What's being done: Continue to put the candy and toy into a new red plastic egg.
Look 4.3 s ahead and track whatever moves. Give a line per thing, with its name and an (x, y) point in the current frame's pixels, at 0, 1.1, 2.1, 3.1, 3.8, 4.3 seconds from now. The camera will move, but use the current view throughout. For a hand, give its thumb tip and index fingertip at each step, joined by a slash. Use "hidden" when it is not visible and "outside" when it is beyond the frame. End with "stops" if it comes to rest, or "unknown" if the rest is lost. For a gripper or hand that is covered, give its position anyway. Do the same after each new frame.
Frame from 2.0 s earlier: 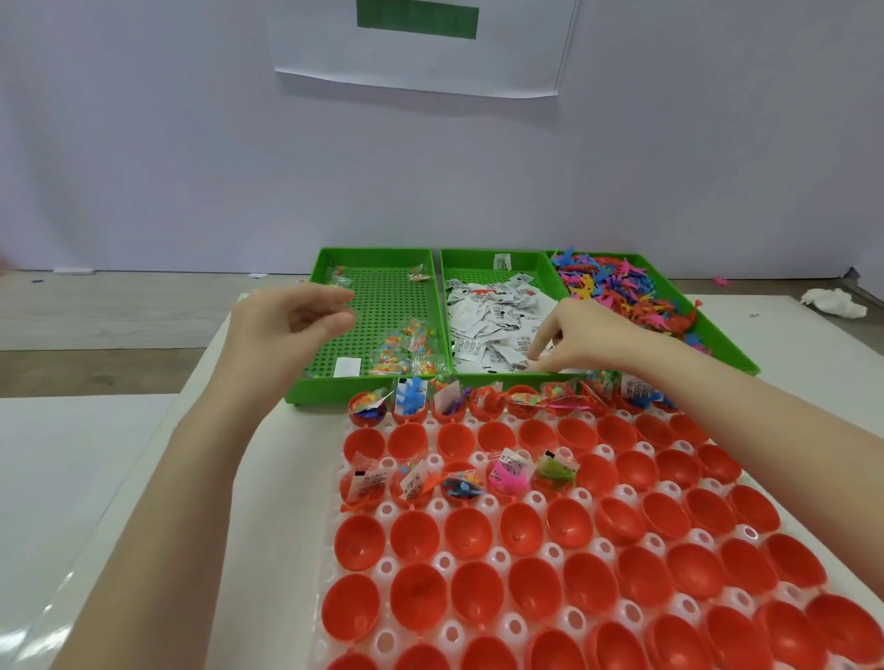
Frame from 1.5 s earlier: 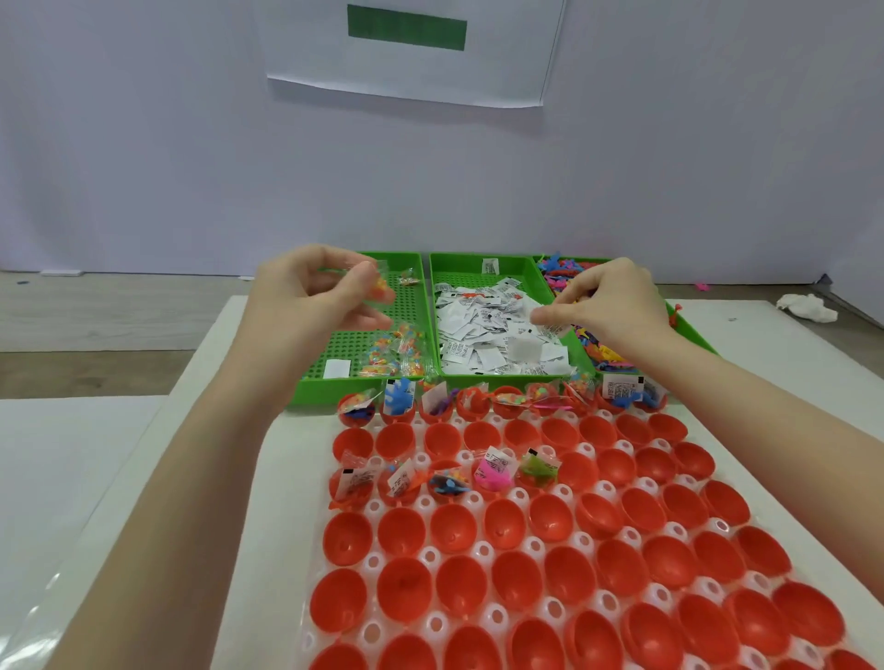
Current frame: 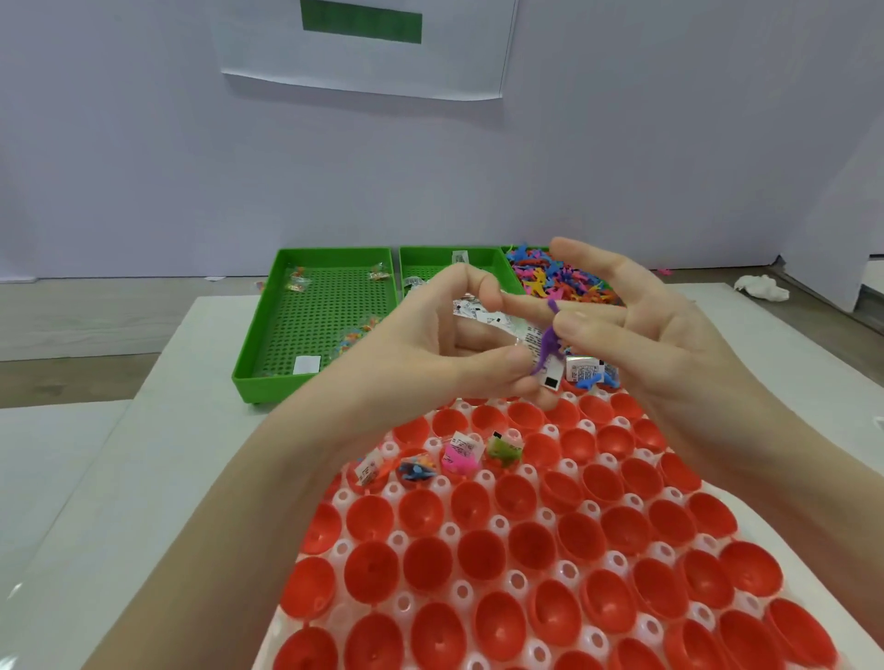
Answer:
purple toy dinosaur: (548, 343) (538, 452) (546, 454) stops
yellow toy dinosaur: hidden hidden (585, 336) (568, 292) hidden hidden
clear candy packet: hidden hidden (334, 364) (287, 316) (388, 316) (489, 315)
left hand: (535, 361)/(509, 315) (381, 291)/(382, 293) (321, 371)/(326, 363) (270, 290)/(292, 288) (331, 302)/(326, 285) (484, 290)/(507, 291)
right hand: (558, 317)/(536, 231) (525, 456)/(511, 442) (576, 344)/(584, 337) (572, 283)/(564, 306) (479, 359)/(484, 350) (467, 276)/(478, 287)

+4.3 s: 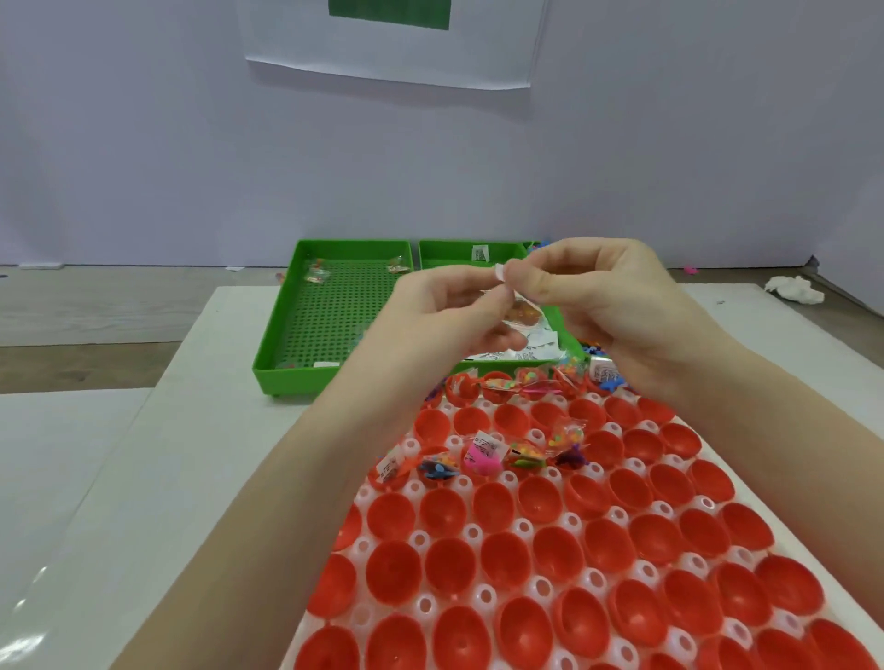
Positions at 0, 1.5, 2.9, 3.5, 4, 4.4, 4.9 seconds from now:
yellow toy dinosaur: hidden (608, 345) (620, 408) (588, 430) (591, 434) (606, 440) (606, 440)
clear candy packet: (519, 312) hidden hidden hidden hidden (609, 432) (609, 432)
white printed slip: (507, 279) (593, 352) (634, 431) hidden hidden hidden hidden
left hand: (515, 286)/(540, 287) (619, 366)/(644, 343) (603, 372)/(591, 377) (593, 387)/(589, 390) (369, 269)/(371, 278) (365, 336)/(348, 336) (356, 320)/(345, 336)
right hand: (499, 271)/(509, 282) (622, 319)/(584, 269) (626, 415)/(620, 394) (594, 439)/(572, 424) (585, 427)/(557, 396) (628, 300)/(625, 303) (575, 340)/(579, 334)

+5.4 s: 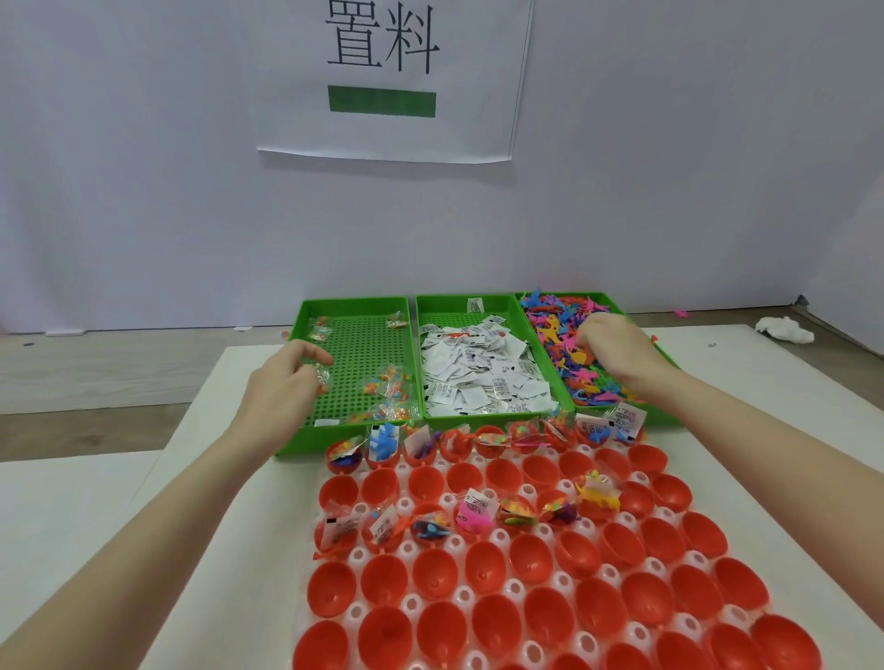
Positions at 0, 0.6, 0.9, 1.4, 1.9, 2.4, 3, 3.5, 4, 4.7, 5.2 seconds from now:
slim yellow toy dinosaur: hidden (531, 350) (534, 346) (608, 470) (651, 522) (626, 520) (607, 505) (661, 456) (647, 476) (628, 502) (634, 503)
clear candy packet: (322, 376) (334, 369) (416, 372) hidden hidden hidden (599, 491) (649, 455) (605, 480) (632, 491) (638, 494)
white printed slip: hidden hidden (475, 344) (529, 477) (610, 531) (632, 564) hidden hidden hidden hidden hidden
left hand: (303, 373)/(334, 361) (318, 358)/(343, 337) (412, 357)/(405, 336) (522, 457)/(541, 449) (614, 501)/(639, 496) (651, 506)/(668, 499) (638, 526)/(643, 424) (534, 371)/(539, 383) (388, 367)/(404, 379) (305, 368)/(310, 370) (366, 398)/(348, 427)
right hand: (584, 335)/(582, 346) (497, 366)/(507, 368) (469, 375)/(492, 381) (558, 475)/(525, 489) (713, 598)/(664, 518) (681, 557)/(637, 503) (608, 515)/(594, 449) (672, 444)/(657, 450) (607, 491)/(606, 481) (627, 511)/(616, 479) (614, 366)/(613, 361)

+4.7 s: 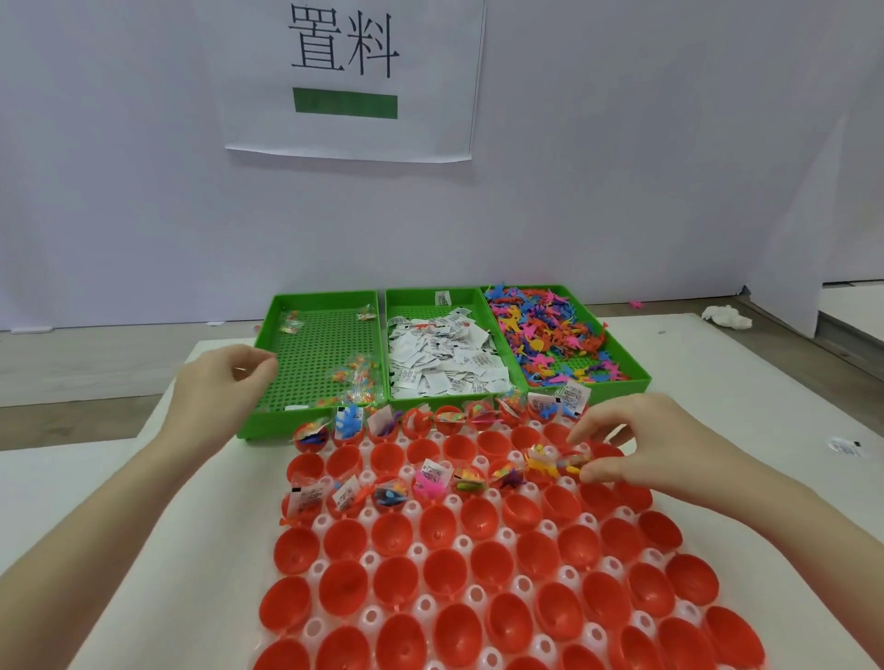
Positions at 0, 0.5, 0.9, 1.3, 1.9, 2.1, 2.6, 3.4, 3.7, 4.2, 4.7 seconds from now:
pink toy dinosaur: hidden hidden hidden hidden hidden hidden hidden (528, 358) (549, 356) (539, 336) (538, 412)
clear candy packet: hidden hidden (350, 397) (310, 370) (285, 353) (287, 349) (331, 365) hidden hidden hidden (467, 410)
white printed slip: hidden hidden hidden hidden hidden hidden (501, 375) (428, 351) (445, 359) (471, 372) (495, 416)
left hand: (273, 356)/(279, 359) (333, 383)/(317, 412) (346, 400)/(336, 400) (299, 359)/(316, 363) (275, 322)/(284, 335) (276, 316)/(288, 329) (325, 329)/(335, 342) (457, 346)/(480, 370) (456, 357)/(466, 376) (473, 372)/(484, 361) (505, 415)/(529, 380)
right hand: (567, 475)/(558, 447) (565, 350)/(567, 347) (526, 377)/(534, 365) (571, 317)/(578, 347) (464, 357)/(471, 358) (460, 387)/(475, 373) (485, 358)/(515, 356) (436, 326)/(440, 362) (524, 326)/(466, 319) (522, 358)/(514, 303) (514, 383)/(484, 304)

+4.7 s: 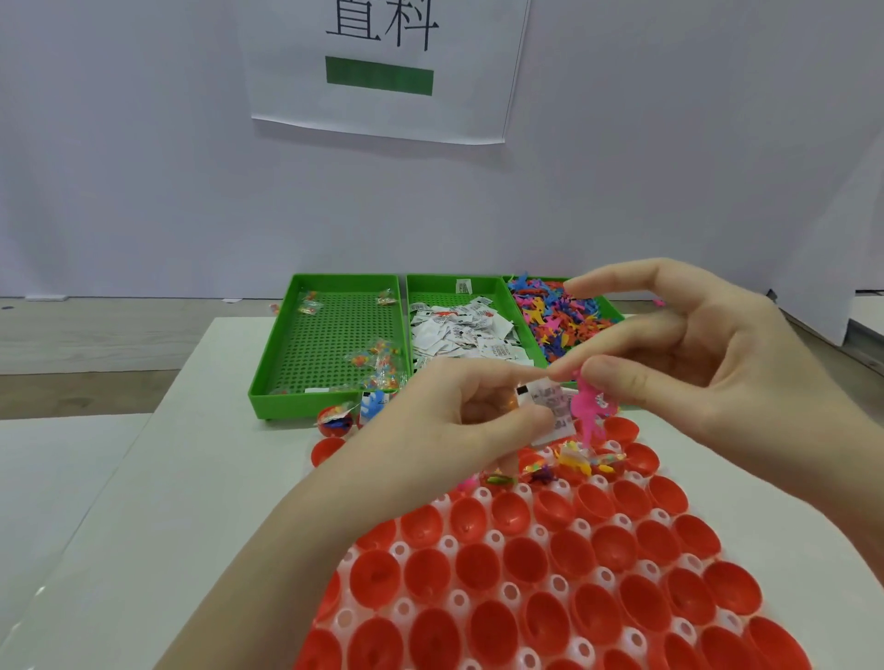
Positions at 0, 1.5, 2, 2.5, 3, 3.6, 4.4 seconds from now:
pink toy dinosaur: (588, 407) (646, 447) (642, 448) stops
white printed slip: (547, 410) (649, 433) (640, 445) hidden hidden hidden hidden
clear candy packet: hidden hidden hidden hidden hidden (374, 380) (301, 342)
left hand: (558, 409)/(585, 373) (649, 419)/(625, 395) (621, 433)/(603, 439) (451, 279)/(460, 290) (384, 335)/(382, 344) (369, 380)/(365, 375) (294, 339)/(314, 322)
right hand: (587, 376)/(552, 290) (648, 428)/(635, 399) (626, 447)/(622, 442) (633, 453)/(626, 408) (582, 346)/(586, 343) (589, 328)/(605, 336) (486, 339)/(502, 354)

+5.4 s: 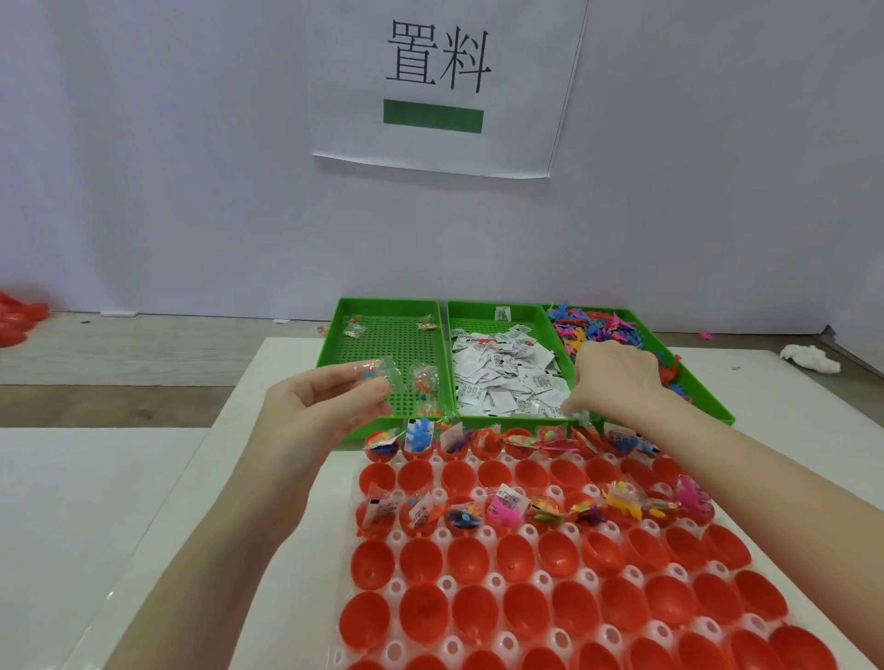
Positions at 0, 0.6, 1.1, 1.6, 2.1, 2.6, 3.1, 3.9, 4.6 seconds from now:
pink toy dinosaur: hidden hidden (556, 403) (500, 421) (442, 502) (444, 504) (389, 453) (384, 573) (380, 587)
clear candy packet: (378, 373) (424, 386) (438, 442) (445, 480) (453, 519) (462, 560) hidden hidden hidden
white printed slip: hidden (510, 352) (470, 440) (418, 499) (440, 535) (435, 528) (395, 482) (386, 569) hidden
left hand: (386, 383)/(383, 365) (447, 406)/(447, 396) (480, 447)/(502, 452) (413, 521)/(443, 518) (437, 557)/(464, 524) (432, 547)/(472, 524) (365, 517)/(414, 495) (368, 613)/(355, 617) (370, 623)/(365, 621)
right hand: (574, 400)/(589, 381) (509, 341)/(504, 362) (466, 444)/(476, 426) (461, 464)/(421, 417) (425, 515)/(435, 500) (427, 522)/(431, 511) (376, 464)/(387, 454) (351, 585)/(340, 559) (341, 610)/(326, 570)

